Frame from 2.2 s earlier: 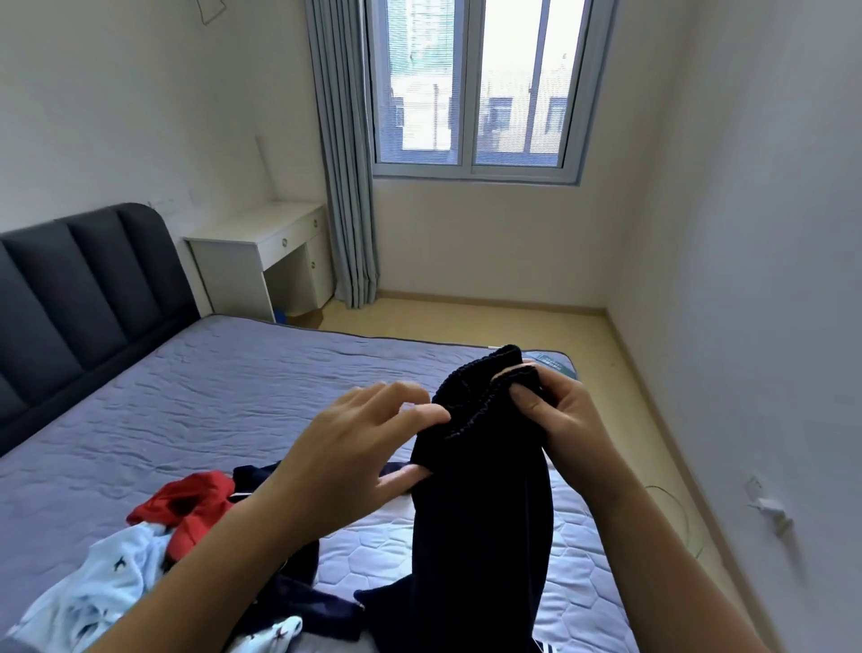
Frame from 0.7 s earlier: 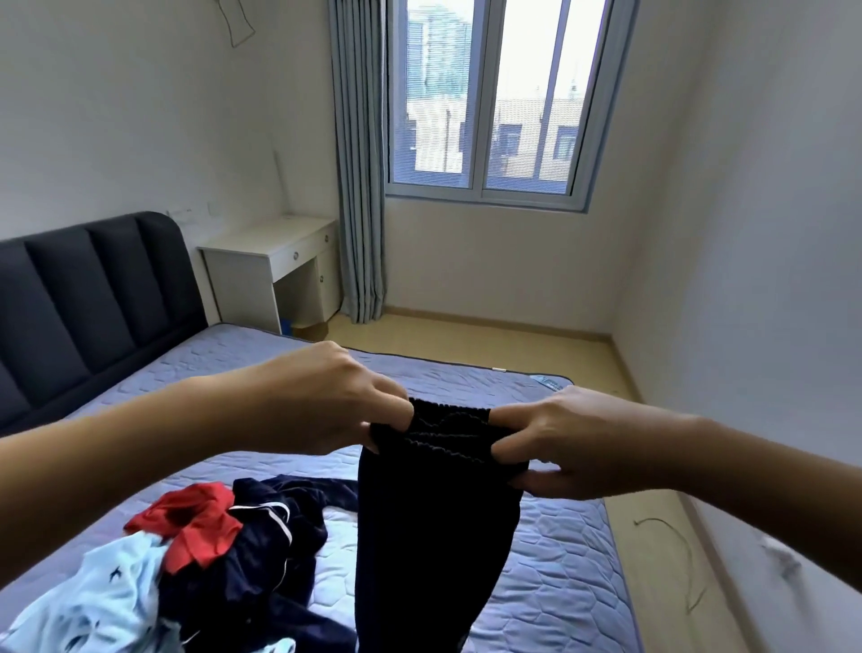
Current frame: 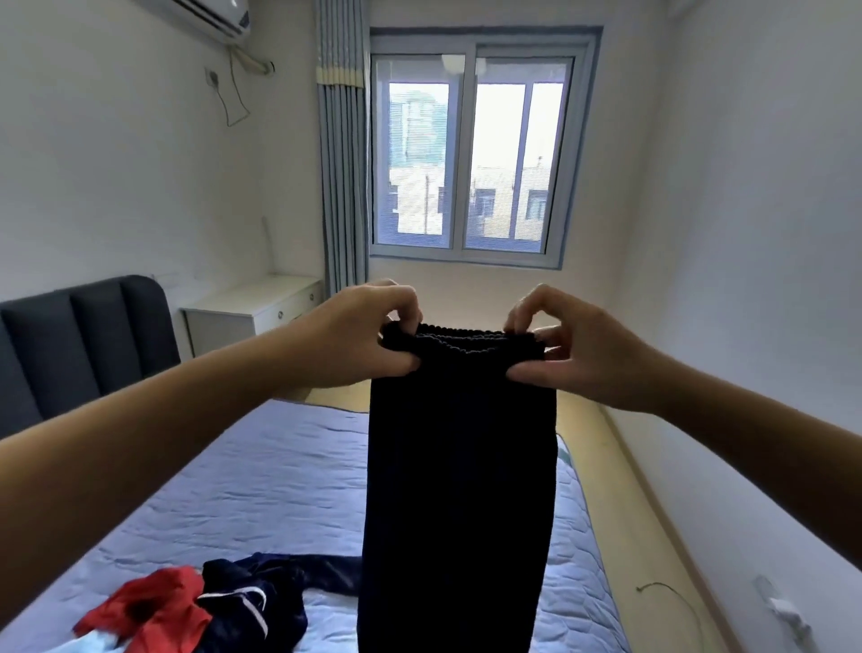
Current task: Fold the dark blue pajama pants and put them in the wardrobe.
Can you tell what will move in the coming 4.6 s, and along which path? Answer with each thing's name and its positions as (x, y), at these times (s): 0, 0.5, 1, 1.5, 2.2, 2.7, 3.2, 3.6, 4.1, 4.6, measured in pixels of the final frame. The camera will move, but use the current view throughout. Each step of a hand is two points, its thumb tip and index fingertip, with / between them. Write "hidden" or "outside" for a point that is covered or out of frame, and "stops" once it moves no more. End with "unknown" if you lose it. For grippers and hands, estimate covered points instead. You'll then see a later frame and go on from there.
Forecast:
dark blue pajama pants: (458, 505) (440, 467) (499, 373) (484, 272) (471, 318) (492, 342) (513, 303) (545, 612) outside outside
left hand: (419, 362)/(414, 340) (418, 323)/(440, 303) (418, 234)/(433, 262) (475, 122)/(472, 113) (459, 114)/(463, 105) (473, 262)/(473, 255) (489, 240)/(491, 231) (502, 618)/(512, 601) outside (477, 584)/(469, 574)
right hand: (511, 372)/(505, 340) (500, 349)/(515, 343) (545, 223)/(529, 259) (543, 120)/(545, 106) (533, 114)/(523, 116) (536, 275)/(538, 270) (554, 254)/(561, 243) outside/(593, 638) outside (523, 588)/(528, 583)

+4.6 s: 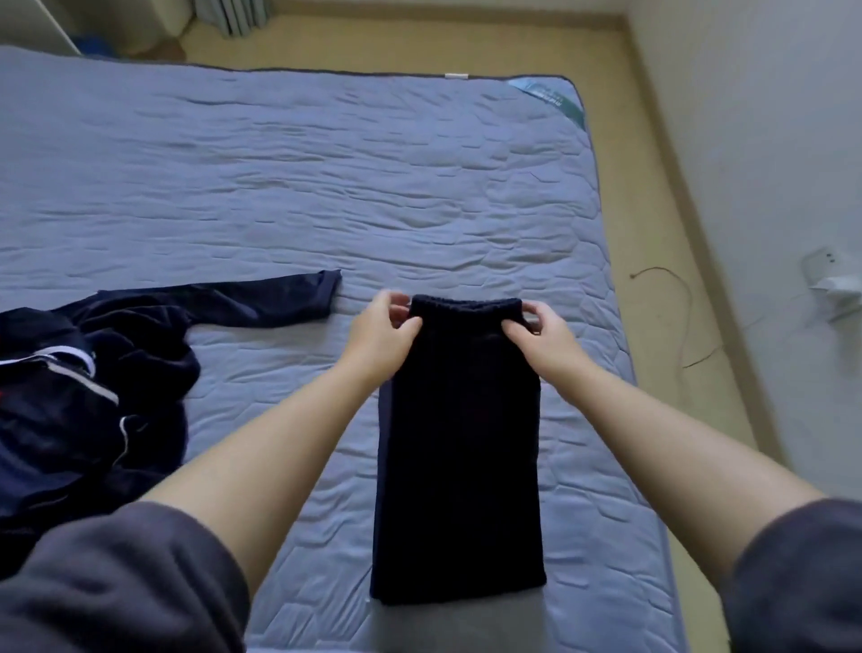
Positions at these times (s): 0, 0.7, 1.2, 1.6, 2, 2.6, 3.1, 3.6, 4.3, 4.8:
dark blue pajama pants: (461, 451) (449, 432) (468, 575) (473, 626) (461, 501) (452, 491) (458, 519) outside hidden hidden
left hand: (419, 319)/(408, 303) (400, 539)/(393, 537) outside outside (374, 439)/(397, 451) (436, 481)/(428, 441) (421, 504)/(416, 517) outside unknown
right hand: (504, 318)/(512, 307) (502, 533)/(506, 531) outside outside (544, 432)/(526, 440) (463, 479)/(471, 440) (498, 498)/(495, 508) outside unknown

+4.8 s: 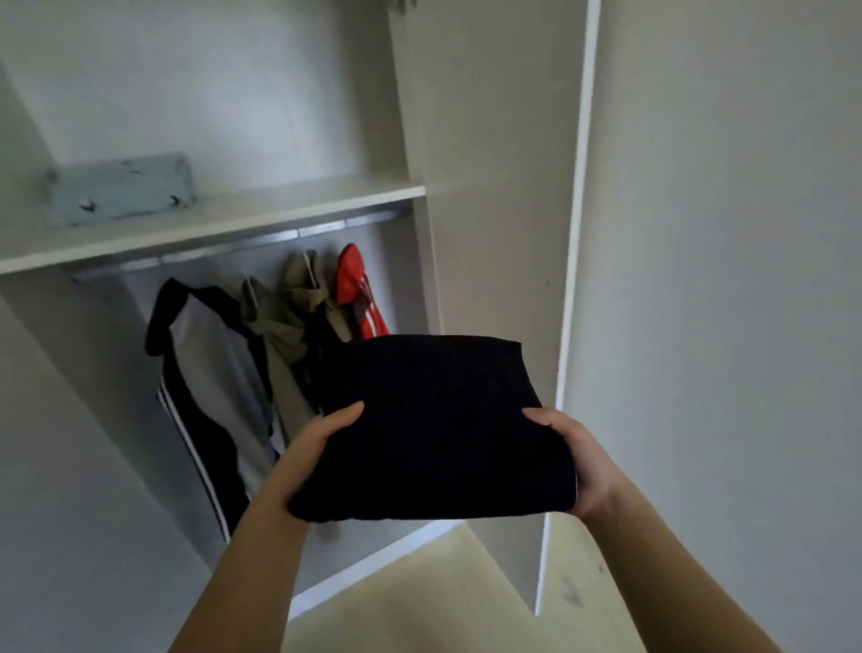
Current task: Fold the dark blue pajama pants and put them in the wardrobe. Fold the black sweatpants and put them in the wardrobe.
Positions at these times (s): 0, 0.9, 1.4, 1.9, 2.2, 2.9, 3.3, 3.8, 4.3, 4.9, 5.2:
dark blue pajama pants: (438, 428) (170, 137) (98, 104) (102, 147) (105, 155) (81, 154) (81, 154) hidden hidden hidden hidden
left hand: (370, 407)/(389, 410) (90, 138)/(111, 155) (49, 100)/(58, 112) (57, 160)/(65, 160) (54, 166)/(48, 164) (157, 130)/(151, 120) (309, 156)/(317, 148) (606, 334)/(615, 342) outside unknown
right hand: (518, 420)/(493, 429) (216, 130)/(214, 149) (141, 90)/(143, 103) (136, 133)/(138, 146) (142, 148)/(141, 152) (184, 142)/(184, 130) (337, 181)/(327, 165) (659, 368)/(646, 345) outside unknown

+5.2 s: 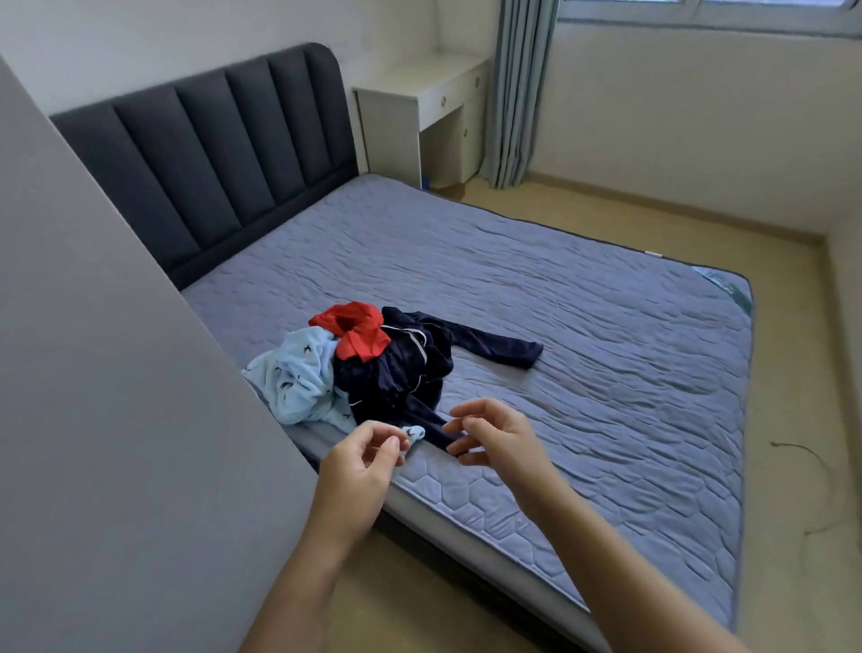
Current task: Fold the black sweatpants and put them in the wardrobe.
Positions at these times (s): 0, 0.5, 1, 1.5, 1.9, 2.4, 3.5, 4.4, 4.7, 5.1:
black sweatpants with white stripes: (415, 361) (415, 361) (410, 356) (436, 325) (509, 303) (620, 289) (637, 341) (586, 407) (584, 420) (631, 388)
left hand: (391, 440)/(409, 443) (395, 366)/(398, 365) (382, 382)/(381, 343) (399, 347)/(394, 316) (474, 290)/(479, 294) (680, 99)/(689, 120) (655, 232)/(708, 218) (604, 310)/(628, 312) (607, 326)/(620, 333) (561, 337)/(547, 329)
right hand: (468, 424)/(449, 418) (445, 357)/(437, 353) (409, 353)/(411, 359) (450, 290)/(442, 295) (528, 219)/(516, 218) (652, 241)/(673, 173) (772, 237)/(799, 208) (702, 345)/(678, 361) (658, 381)/(700, 375) (810, 315)/(811, 318)

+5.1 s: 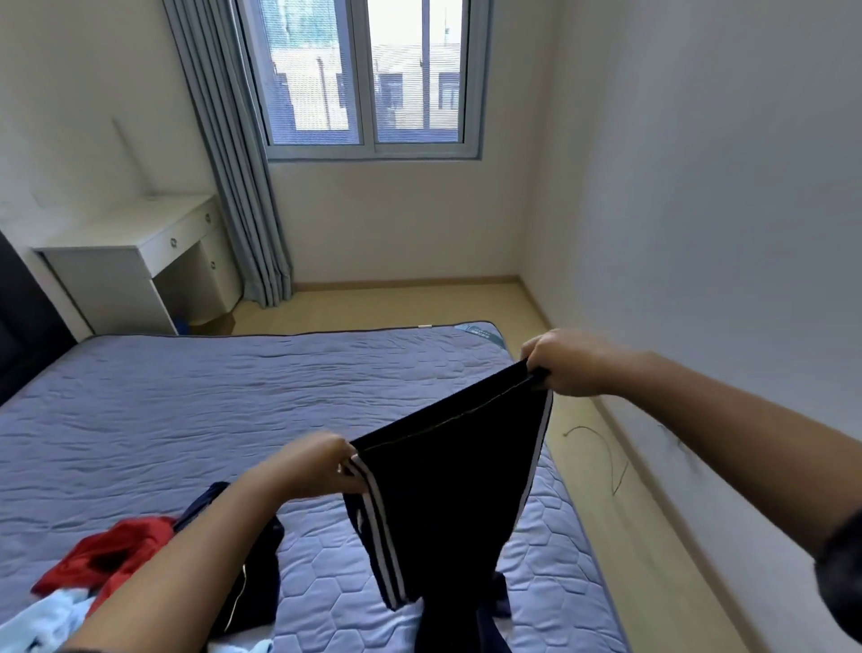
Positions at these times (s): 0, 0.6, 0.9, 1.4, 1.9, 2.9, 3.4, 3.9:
black sweatpants with white stripes: (451, 491) (436, 321) (411, 268) (381, 309) (386, 300) (425, 284) (423, 275) (431, 291)
left hand: (369, 481)/(353, 476) (297, 126)/(270, 126) (292, 21)/(241, 9) (228, 133)/(209, 127) (236, 103)/(211, 76) (261, 92)/(262, 62) (281, 72)/(284, 78) (317, 104)/(312, 113)
right hand: (532, 381)/(533, 382) (550, 113)/(577, 101) (575, 63)/(588, 64) (544, 146)/(556, 150) (521, 133)/(533, 133) (548, 104)/(528, 94) (538, 53)/(522, 76) (551, 98)/(530, 120)

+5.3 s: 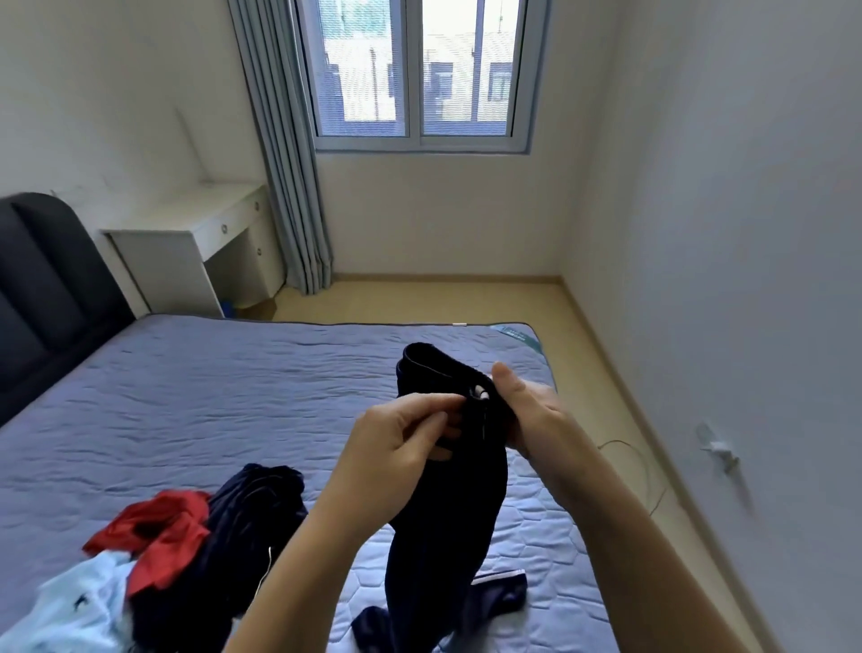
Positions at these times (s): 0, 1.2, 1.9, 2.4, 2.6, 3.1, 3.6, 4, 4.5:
black sweatpants with white stripes: (451, 505) (477, 487) (481, 471) (472, 468) (455, 469) (455, 473) (446, 455) (426, 459) (432, 439)
left hand: (444, 416)/(472, 404) (425, 403)/(420, 358) (432, 359)/(427, 354) (446, 334)/(429, 340) (439, 332)/(426, 338) (412, 321)/(408, 318) (398, 324)/(398, 309) (382, 339)/(376, 326) (383, 317)/(382, 316)
right hand: (492, 362)/(466, 405) (526, 383)/(527, 334) (538, 386)/(540, 349) (535, 394)/(547, 372) (523, 417)/(514, 403) (498, 396)/(521, 401) (499, 409)/(520, 413) (495, 420)/(522, 416) (491, 341)/(521, 345)

